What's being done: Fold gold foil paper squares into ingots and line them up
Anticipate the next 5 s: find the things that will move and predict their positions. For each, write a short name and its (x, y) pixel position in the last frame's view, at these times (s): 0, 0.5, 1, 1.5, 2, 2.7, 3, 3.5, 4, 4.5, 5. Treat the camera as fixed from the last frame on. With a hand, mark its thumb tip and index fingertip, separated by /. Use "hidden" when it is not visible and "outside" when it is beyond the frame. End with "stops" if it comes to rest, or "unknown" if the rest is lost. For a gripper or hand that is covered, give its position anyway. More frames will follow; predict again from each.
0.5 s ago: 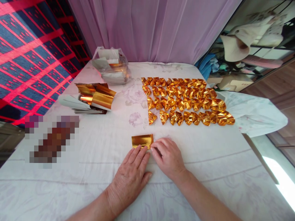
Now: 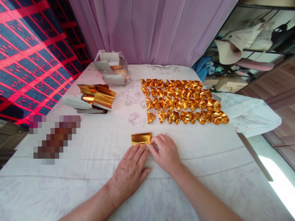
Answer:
left hand: (149, 167)/(148, 151) (150, 166)/(148, 148) (150, 167)/(149, 148) (144, 167)/(142, 151) (138, 169)/(136, 150) (146, 167)/(145, 149) (144, 165)/(143, 148) (139, 163)/(138, 147) (138, 163)/(139, 148) (136, 163)/(139, 148) (136, 163)/(139, 149)
right hand: (151, 143)/(152, 145) (154, 143)/(150, 143) (153, 154)/(150, 144) (154, 152)/(150, 144) (154, 153)/(150, 145) (153, 153)/(149, 144) (153, 153)/(149, 144) (149, 156)/(144, 145) (152, 159)/(148, 146) (157, 144)/(154, 137) (155, 146)/(153, 145)

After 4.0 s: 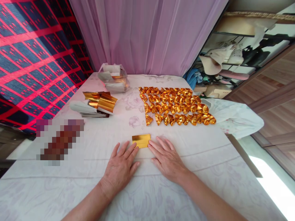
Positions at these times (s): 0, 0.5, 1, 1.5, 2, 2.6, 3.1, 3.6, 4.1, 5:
gold foil paper square with white back: (141, 141) (142, 142) (143, 144) (144, 144) (145, 148) (146, 147) (146, 146) (145, 144) (145, 142) (145, 141)
left hand: (139, 161)/(139, 149) (137, 162)/(139, 148) (137, 162)/(140, 149) (132, 156)/(133, 141) (134, 159)/(134, 141) (142, 169)/(142, 149) (142, 168)/(141, 149) (142, 166)/(141, 147) (142, 169)/(145, 149) (144, 174)/(146, 154)
right hand: (152, 157)/(147, 146) (155, 143)/(153, 138) (154, 145)/(152, 145) (156, 147)/(152, 148) (156, 146)/(153, 140) (156, 143)/(152, 133) (153, 150)/(150, 149) (152, 152)/(150, 153) (152, 146)/(152, 149) (151, 144)/(153, 148)

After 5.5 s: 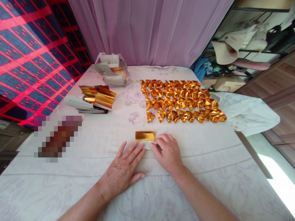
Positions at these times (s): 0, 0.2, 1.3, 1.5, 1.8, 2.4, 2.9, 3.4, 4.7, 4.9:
left hand: (144, 174)/(146, 152) (143, 171)/(146, 153) (156, 179)/(152, 150) stops
right hand: (152, 142)/(154, 147) (152, 142)/(155, 147) (152, 142)/(155, 148) (153, 142)/(155, 147) (153, 143)/(155, 147) (153, 142)/(155, 147) (154, 142)/(155, 145) (154, 142)/(155, 140) stops

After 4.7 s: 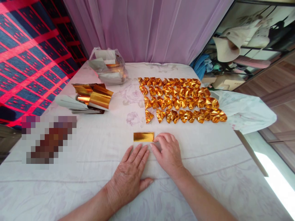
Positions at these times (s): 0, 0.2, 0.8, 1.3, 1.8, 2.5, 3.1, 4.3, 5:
left hand: (154, 180)/(150, 151) (154, 180)/(150, 151) (153, 179)/(150, 151) (152, 176)/(149, 151) (152, 176)/(150, 151) (151, 177)/(149, 152) (142, 177)/(140, 154) (145, 176)/(143, 153) (137, 150)/(136, 141)
right hand: (152, 142)/(154, 142) (153, 143)/(154, 142) (153, 147)/(154, 142) (156, 145)/(154, 146) (150, 145)/(150, 147) stops

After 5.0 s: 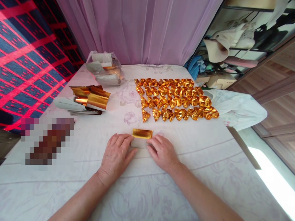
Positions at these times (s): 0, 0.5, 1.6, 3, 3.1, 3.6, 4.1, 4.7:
left hand: (134, 148)/(133, 139) (133, 148)/(134, 139) (130, 147)/(135, 140) (135, 151)/(135, 139) (135, 151)/(135, 139) (135, 151)/(135, 139) (139, 150)/(142, 144) (144, 145)/(145, 145)
right hand: (148, 145)/(147, 145) (148, 147)/(147, 139) (154, 145)/(149, 147) (154, 141)/(151, 130) (154, 140)/(151, 130) (154, 141)/(151, 133) (154, 140)/(153, 126) (154, 145)/(151, 134)

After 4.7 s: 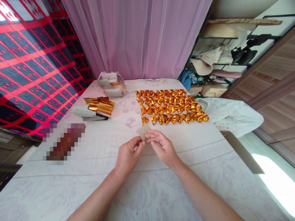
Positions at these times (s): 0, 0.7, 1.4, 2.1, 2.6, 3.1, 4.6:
gold foil paper square with white back: (144, 133) (143, 144) (144, 144) (144, 145) (144, 144) (143, 142) (144, 141)
left hand: (143, 143)/(144, 144) (136, 145)/(135, 139) (141, 156)/(143, 147) (142, 160)/(143, 147) (138, 154)/(138, 152) (136, 146)/(139, 139) (141, 155)/(145, 147)
right hand: (151, 142)/(148, 133) (150, 140)/(152, 145) (155, 143)/(149, 138) (154, 153)/(146, 147) (151, 151)/(148, 148) (150, 141)/(151, 146) (152, 141)/(151, 139)

